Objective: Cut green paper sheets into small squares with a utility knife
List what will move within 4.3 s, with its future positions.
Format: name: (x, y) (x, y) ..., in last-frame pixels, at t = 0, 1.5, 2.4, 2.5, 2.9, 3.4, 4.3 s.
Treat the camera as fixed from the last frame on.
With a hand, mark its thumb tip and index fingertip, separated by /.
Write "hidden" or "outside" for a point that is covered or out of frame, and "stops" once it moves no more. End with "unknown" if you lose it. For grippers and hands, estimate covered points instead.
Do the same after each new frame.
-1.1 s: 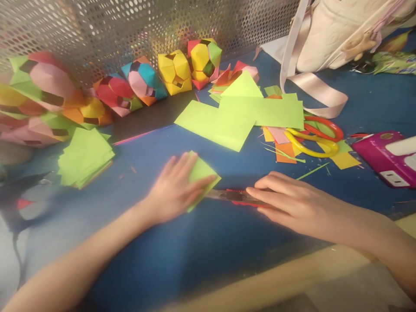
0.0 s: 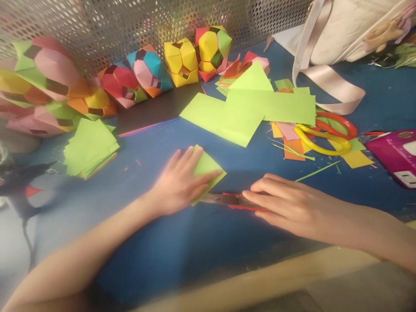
red utility knife: (233, 201) (280, 123) (289, 139) stops
folded green paper: (205, 173) (203, 171) (199, 181) (197, 176) (197, 154) (199, 155) (191, 146)
left hand: (202, 185)/(217, 173) (207, 191)/(211, 163) (208, 195)/(205, 154) (199, 185)/(195, 148) (172, 152)/(181, 143) (176, 146)/(179, 150) (171, 145)/(174, 143)
right hand: (260, 207)/(244, 204) (267, 152)/(255, 145) (205, 166)/(201, 149) (210, 160)/(204, 144) (221, 143)/(221, 123) (216, 155)/(226, 156) (208, 148)/(207, 157)

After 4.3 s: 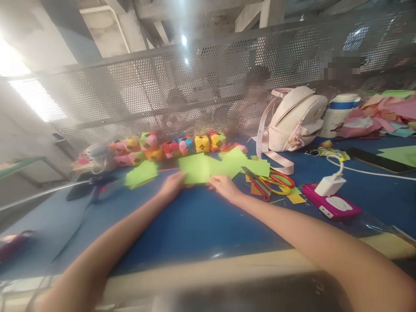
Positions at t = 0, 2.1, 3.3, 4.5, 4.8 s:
folded green paper: (197, 169) (144, 173) stops
green paper sheet: (227, 167) (227, 167) (194, 176) (211, 189) (211, 190)
left hand: (188, 173)/(190, 175) (141, 177)/(137, 170) (186, 171)/(188, 165) (207, 188)/(210, 182) (208, 189)/(211, 183)
right hand: (208, 180)/(207, 185) (211, 181)/(210, 185) (208, 185)/(208, 187) (217, 163)/(219, 165) (218, 164)/(221, 163)

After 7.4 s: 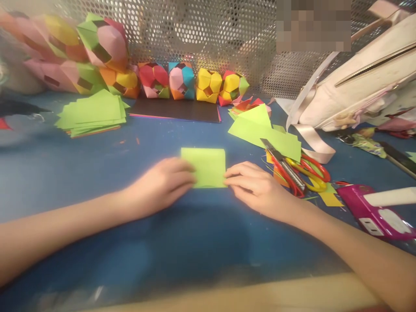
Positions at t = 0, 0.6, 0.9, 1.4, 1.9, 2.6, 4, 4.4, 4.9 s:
left hand: (192, 183)/(194, 186) (188, 182)/(190, 188) (184, 179)/(190, 185) (178, 181)/(188, 184) (190, 184)/(189, 188) (192, 192)/(193, 194) (237, 230)/(208, 200) stops
right hand: (232, 184)/(223, 189) (240, 184)/(223, 188) (240, 185)/(223, 190) (240, 187)/(223, 191) (240, 187)/(223, 190) (240, 186)/(221, 191) (198, 154)/(179, 156) (233, 154)/(212, 158) (197, 150)/(187, 158)

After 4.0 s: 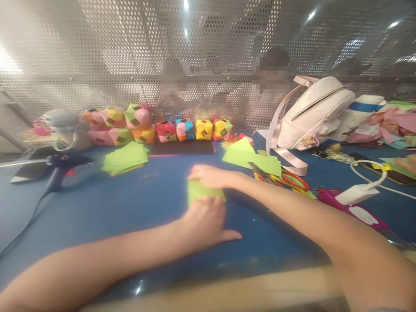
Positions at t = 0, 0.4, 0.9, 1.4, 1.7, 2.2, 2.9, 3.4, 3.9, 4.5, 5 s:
red utility knife: (261, 173) (261, 173) (261, 173) (261, 173) (261, 173) (261, 173) (261, 173) (261, 173) (261, 173) (286, 173) (281, 178)
green paper sheet: (205, 191) (206, 189) (205, 189) (205, 189) (205, 190) (205, 189) (205, 187) (215, 174) (217, 177) (220, 180) (214, 177)
left hand: (239, 238)/(214, 216) (241, 239)/(215, 216) (241, 240)/(214, 217) (241, 240)/(215, 217) (240, 238)/(215, 215) (239, 237)/(215, 215) (233, 229)/(216, 213) (205, 178)/(203, 176) (209, 190)/(207, 193) (204, 193)/(201, 197) (205, 191)/(201, 191)
right hand: (203, 179)/(188, 183) (230, 176)/(215, 182) (202, 176)/(195, 183) (213, 177)/(206, 182) (201, 179)/(195, 183) (214, 178)/(207, 178) (216, 178)/(212, 175) (232, 174)/(229, 180) (227, 187)/(228, 194) (258, 184)/(255, 192) (269, 176)/(272, 181)

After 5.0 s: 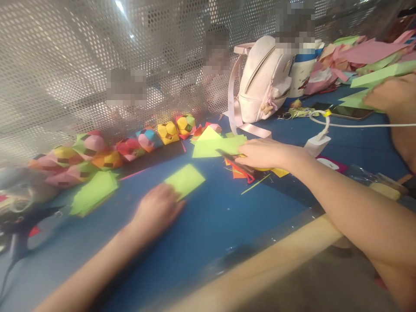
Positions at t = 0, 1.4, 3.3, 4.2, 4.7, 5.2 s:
red utility knife: (237, 163) (221, 172) (228, 180) (226, 184) (225, 186) (225, 188)
left hand: (179, 200)/(178, 199) (184, 193)/(183, 182) (184, 190)/(189, 182) stops
right hand: (236, 161)/(243, 163) (226, 174)/(224, 175) (239, 181)/(240, 186) (235, 189)/(229, 190) unknown

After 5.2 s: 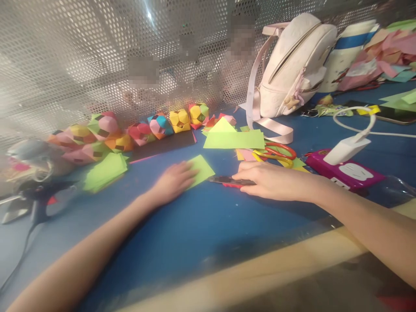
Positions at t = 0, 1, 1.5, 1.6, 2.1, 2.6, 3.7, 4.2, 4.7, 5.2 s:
red utility knife: (233, 182) (228, 186) (225, 188) (226, 188) (223, 190) (220, 191) (215, 192) (241, 164) (245, 168) (249, 172)
left hand: (192, 180)/(198, 173) (192, 180)/(198, 173) (193, 180)/(198, 173) (193, 180)/(198, 173) (193, 179)/(198, 173) (194, 180)/(198, 173) (194, 180)/(199, 174) (201, 189)/(193, 178) (199, 187)/(192, 182) (192, 180)/(189, 183)
right hand: (243, 187)/(237, 192) (239, 191)/(237, 197) (236, 193)/(234, 199) (235, 194)/(234, 199) (233, 195)/(233, 201) (230, 197)/(228, 202) (228, 194)/(219, 194) (242, 166)/(234, 161) (196, 155)/(198, 157) (203, 152)/(203, 152)

